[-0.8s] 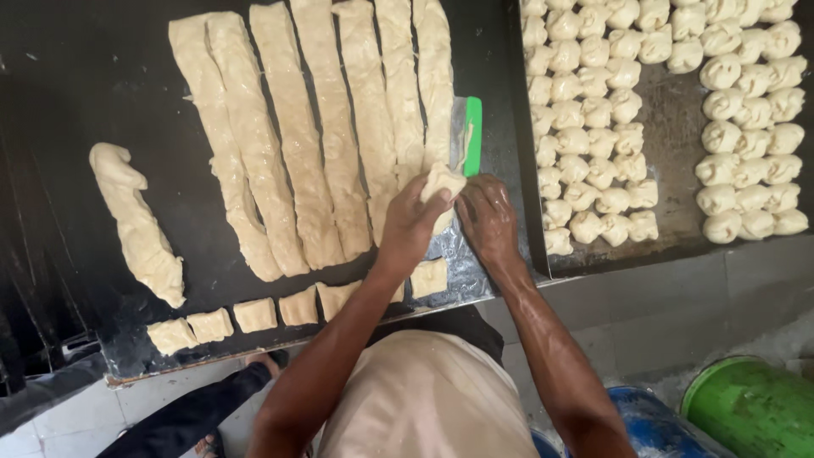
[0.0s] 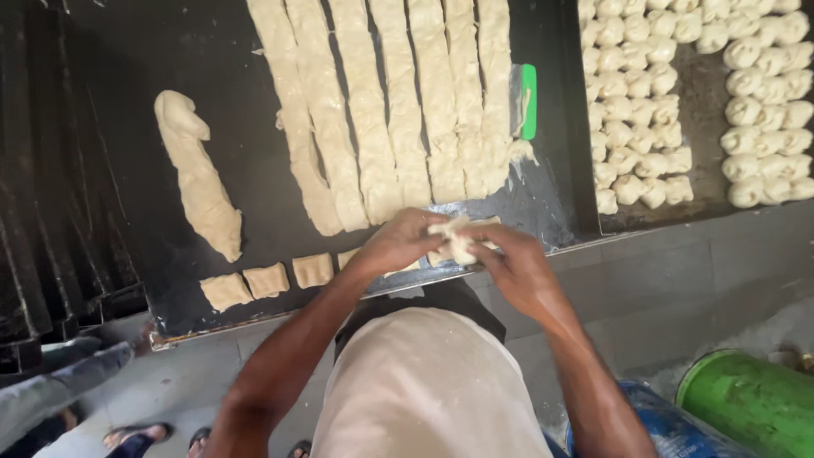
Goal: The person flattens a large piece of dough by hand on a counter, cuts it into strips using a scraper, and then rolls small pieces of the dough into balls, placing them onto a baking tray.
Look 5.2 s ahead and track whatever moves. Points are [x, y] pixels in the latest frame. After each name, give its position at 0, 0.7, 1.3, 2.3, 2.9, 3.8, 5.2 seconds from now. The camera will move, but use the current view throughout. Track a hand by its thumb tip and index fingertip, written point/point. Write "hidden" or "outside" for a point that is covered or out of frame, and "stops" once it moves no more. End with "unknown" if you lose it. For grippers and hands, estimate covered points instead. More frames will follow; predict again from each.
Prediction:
small dough piece: [459, 240] [429, 246] [466, 246] [692, 60] stops
small dough piece: [487, 225] [487, 225] hidden [482, 235] [435, 256] [427, 253] [728, 141]
left hand: [448, 240]/[451, 224] [409, 275]/[425, 247] [481, 234]/[487, 224] [482, 258]/[499, 238] [434, 260]/[430, 240] [402, 261]/[422, 242] [546, 177]/[564, 156]
right hand: [479, 251]/[475, 231] [431, 269]/[428, 237] [493, 242]/[495, 218] [701, 106]/[709, 99] [496, 205]/[494, 190] [419, 286]/[411, 265] [805, 116]/[792, 109]

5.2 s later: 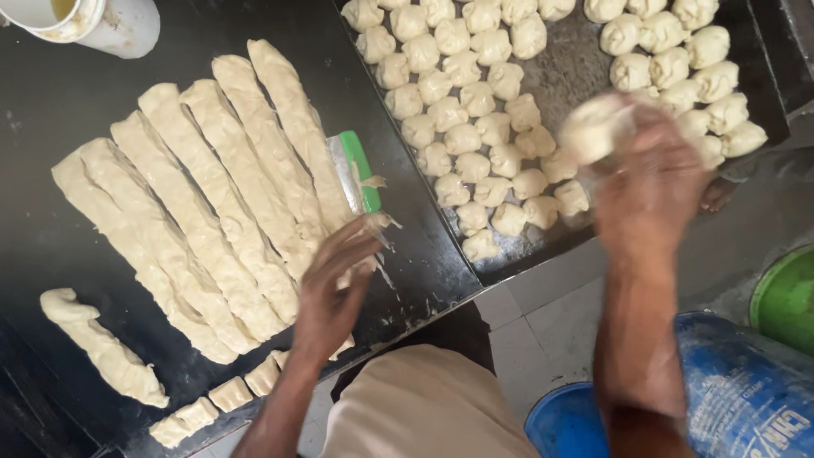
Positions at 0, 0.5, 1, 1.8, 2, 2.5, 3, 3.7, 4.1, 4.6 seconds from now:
small dough piece: [594, 130] [541, 69] stops
small dough piece: hidden [343, 316] [341, 344] [299, 365] [295, 365] [358, 314] [584, 175] [546, 109] stops
small dough piece: [252, 382] [252, 382] [252, 382] hidden hidden hidden hidden [277, 354] [260, 383] [253, 405]
left hand: [369, 270]/[377, 245] [327, 331]/[331, 309] [323, 368]/[332, 331] [293, 400]/[302, 363] [285, 390]/[304, 353] [345, 338]/[365, 315] [341, 280]/[350, 254] [263, 361]/[268, 337] [286, 380]/[267, 333] [272, 410]/[285, 383]
right hand: [614, 132]/[608, 115] [460, 223]/[458, 211] [364, 276]/[356, 268] [289, 402]/[280, 391] [283, 410]/[267, 408] [356, 363]/[347, 341] [593, 185]/[579, 169] [354, 257]/[339, 244] [291, 362]/[278, 344] [279, 408]/[273, 376]

